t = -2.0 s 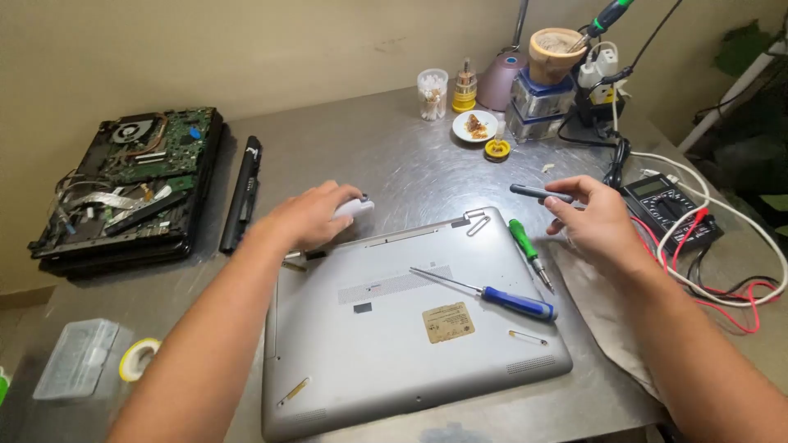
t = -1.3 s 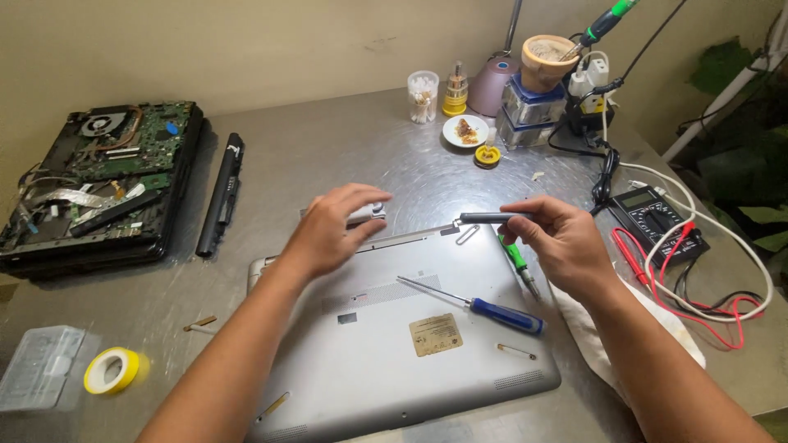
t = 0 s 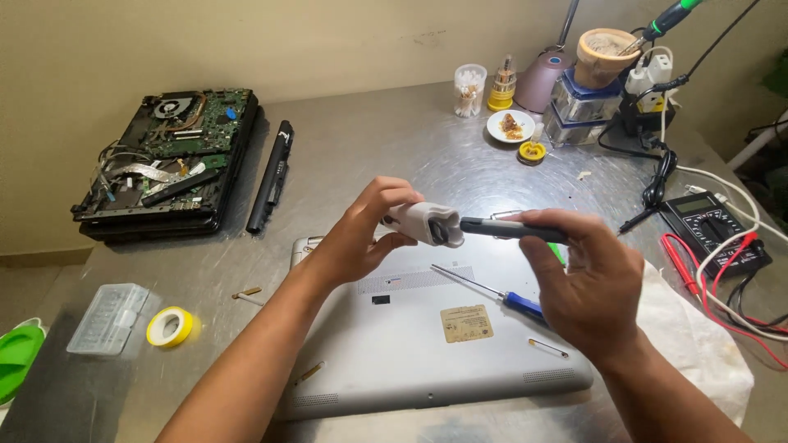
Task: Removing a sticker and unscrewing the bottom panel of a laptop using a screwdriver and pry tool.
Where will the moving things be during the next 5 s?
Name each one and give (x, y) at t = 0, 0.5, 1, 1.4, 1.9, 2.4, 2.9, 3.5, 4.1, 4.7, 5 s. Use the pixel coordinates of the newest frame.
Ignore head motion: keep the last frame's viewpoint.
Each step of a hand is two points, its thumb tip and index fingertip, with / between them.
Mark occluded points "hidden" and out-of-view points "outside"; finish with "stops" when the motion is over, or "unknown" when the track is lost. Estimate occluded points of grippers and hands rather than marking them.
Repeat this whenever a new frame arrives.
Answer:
white cleaning brush with gray bristles: (419, 223) (436, 282) (309, 184) (350, 186) (359, 190) (349, 196) stops
dark gray pen-shaped tool: (513, 230) (495, 266) hidden hidden hidden hidden hidden hidden hidden hidden hidden
stained white cloth: (687, 332) (687, 332) (687, 332) (690, 307) outside (639, 306) (588, 316) stops
small clear spray bottle: (538, 132) (538, 132) (538, 132) (538, 132) (538, 132) (538, 132) (538, 132) (533, 129) (411, 295) (392, 316) (404, 340)
small translucent bottle cap: hidden hidden hidden hidden hidden hidden hidden (545, 111) (484, 191) (417, 278) (379, 327)
left hand: (412, 239)/(416, 201) (425, 313)/(423, 265) (307, 203)/(303, 183) (349, 204)/(347, 184) (366, 204)/(363, 174) (406, 292)/(390, 240) (342, 375)/(329, 314) (341, 381)/(327, 331) (365, 361)/(352, 318) (373, 341)/(354, 301) (362, 346)/(358, 323)
right hand: (524, 238)/(532, 219) (491, 279)/(500, 246) unknown

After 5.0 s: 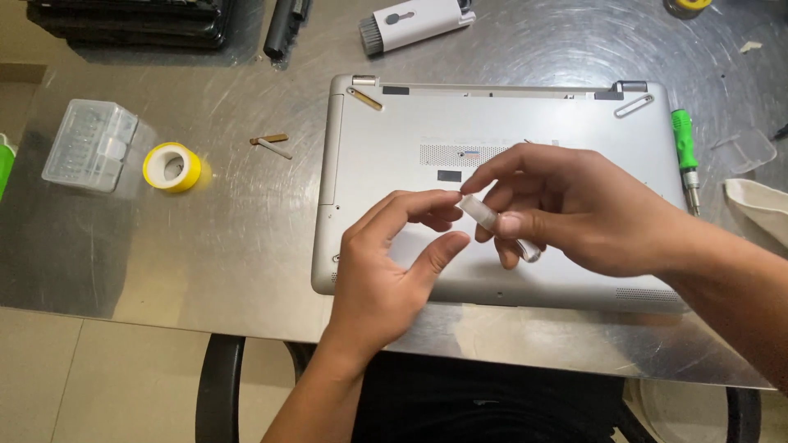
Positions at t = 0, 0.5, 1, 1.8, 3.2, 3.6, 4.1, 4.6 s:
small clear spray bottle: (505, 231) (519, 259) (534, 286) (495, 217) (483, 227) (504, 228) (541, 225) (574, 274)
small translucent bottle cap: (475, 209) (498, 241) (503, 261) (417, 224) hidden hidden hidden (503, 242)
left hand: (462, 231)/(455, 200) (492, 244)/(448, 201) (516, 284)/(479, 201) (419, 232)/(430, 207) (428, 231)/(452, 201) (429, 231)/(445, 190) (429, 231)/(443, 193) (505, 251)/(503, 227)
right hand: (494, 221)/(467, 196) (529, 273)/(482, 226) (545, 277)/(479, 223) (487, 232)/(481, 198) (496, 239)/(484, 220) (515, 237)/(510, 222) (543, 228)/(535, 209) (553, 280)/(529, 239)

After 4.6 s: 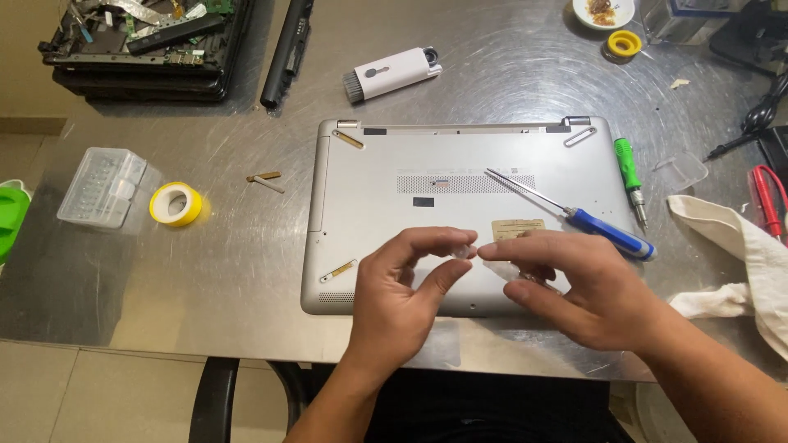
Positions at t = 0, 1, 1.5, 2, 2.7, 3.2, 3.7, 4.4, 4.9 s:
small clear spray bottle: (529, 278) (577, 306) (648, 195) (686, 102) (616, 115) stops
small translucent bottle cap: (464, 251) (554, 296) (646, 164) (696, 92) (593, 109) stops
green-handled screwdriver: (630, 178) (630, 178) (630, 178) (630, 178) (630, 178) (627, 179) (592, 165) (423, 236) (413, 234)
left hand: (464, 258)/(461, 237) (565, 301)/(547, 296) (575, 274)/(564, 219) (390, 262)/(380, 225) (425, 280)/(426, 233) (434, 258)/(415, 208) (416, 252)/(401, 206) (389, 224)/(399, 192) (407, 193)/(397, 187)
right hand: (511, 284)/(488, 249) (613, 310)/(594, 292) (647, 218)/(643, 192) (669, 109)/(689, 95) (619, 160)/(616, 140) (628, 181)/(628, 158) (607, 185)/(610, 183) (430, 257)/(430, 247) (422, 241)/(412, 252)

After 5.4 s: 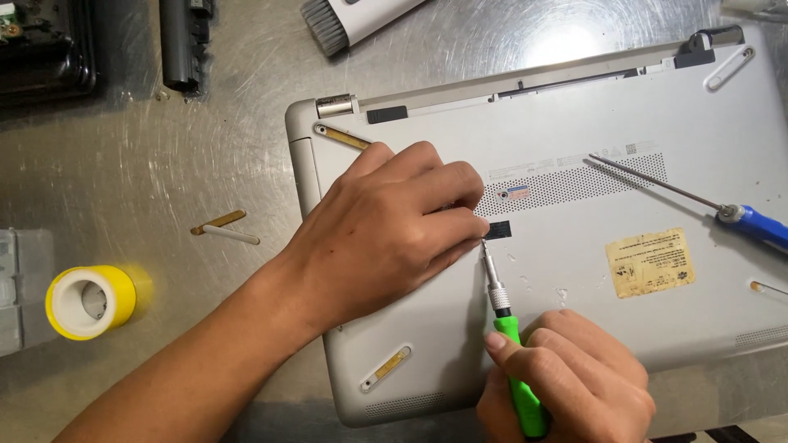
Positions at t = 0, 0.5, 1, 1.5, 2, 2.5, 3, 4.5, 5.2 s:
green-handled screwdriver: (510, 338) (510, 339) (520, 345) (534, 347) (536, 345) (541, 353) (547, 356) (553, 349) (558, 345)
left hand: (480, 220)/(463, 232) (463, 197)/(443, 242) (490, 202)/(457, 254) (508, 209)/(476, 225) (477, 210)/(446, 209) (518, 227)/(484, 228) (505, 176)/(468, 182) (490, 199)/(475, 190) (523, 209)/(481, 206)
right hand: (502, 323)/(504, 364) (504, 329)/(500, 354) (508, 338)/(512, 366) (513, 343)/(521, 365) (518, 349)/(525, 364) (520, 349)/(529, 367) (526, 354)/(532, 369) (535, 354)/(539, 358) (537, 352)/(549, 364)

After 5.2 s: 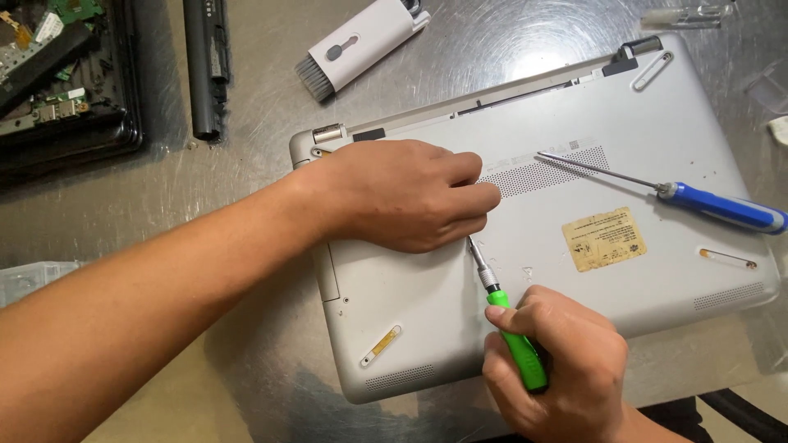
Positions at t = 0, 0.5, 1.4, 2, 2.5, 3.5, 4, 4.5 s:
green-handled screwdriver: (504, 310) (503, 312) (505, 307) (503, 306) (529, 314) outside outside outside
small black sticker: hidden hidden (478, 222) (490, 125) (501, 36) outside stops
left hand: (473, 206)/(442, 209) (491, 210)/(476, 201) (485, 188)/(469, 208) (510, 147)/(496, 142) (504, 45)/(503, 42) outside outside (479, 318)/(428, 252)
right hand: (496, 325)/(505, 332) (496, 329)/(503, 333) (500, 332)/(507, 331) (500, 332)/(504, 328) (526, 347)/(532, 341) outside outside outside

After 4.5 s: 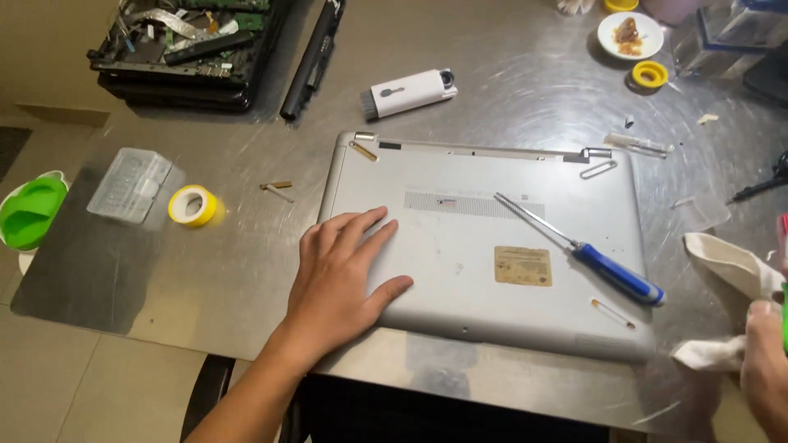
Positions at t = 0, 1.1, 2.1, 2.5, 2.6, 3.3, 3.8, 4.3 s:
stained white cloth: (741, 281) (754, 304) (480, 358) (430, 310) (435, 308) (438, 307) (434, 309) (427, 319)
green-handled screwdriver: (783, 308) (748, 328) (480, 283) (431, 215) (457, 226) (464, 224) (448, 219) (427, 220)
left hand: (409, 280)/(393, 224) (416, 285)/(412, 239) (411, 327)/(407, 273) (388, 280)/(396, 184) (387, 281)/(401, 178) (390, 273)/(403, 174) (392, 269)/(403, 174) (393, 263)/(403, 174)
right hand: (760, 304)/(778, 267) (760, 264)/(772, 262) (453, 282)/(467, 270) (411, 217)/(437, 222) (428, 222)/(452, 227) (433, 221)/(456, 225) (421, 216)/(444, 221) (408, 214)/(437, 223)

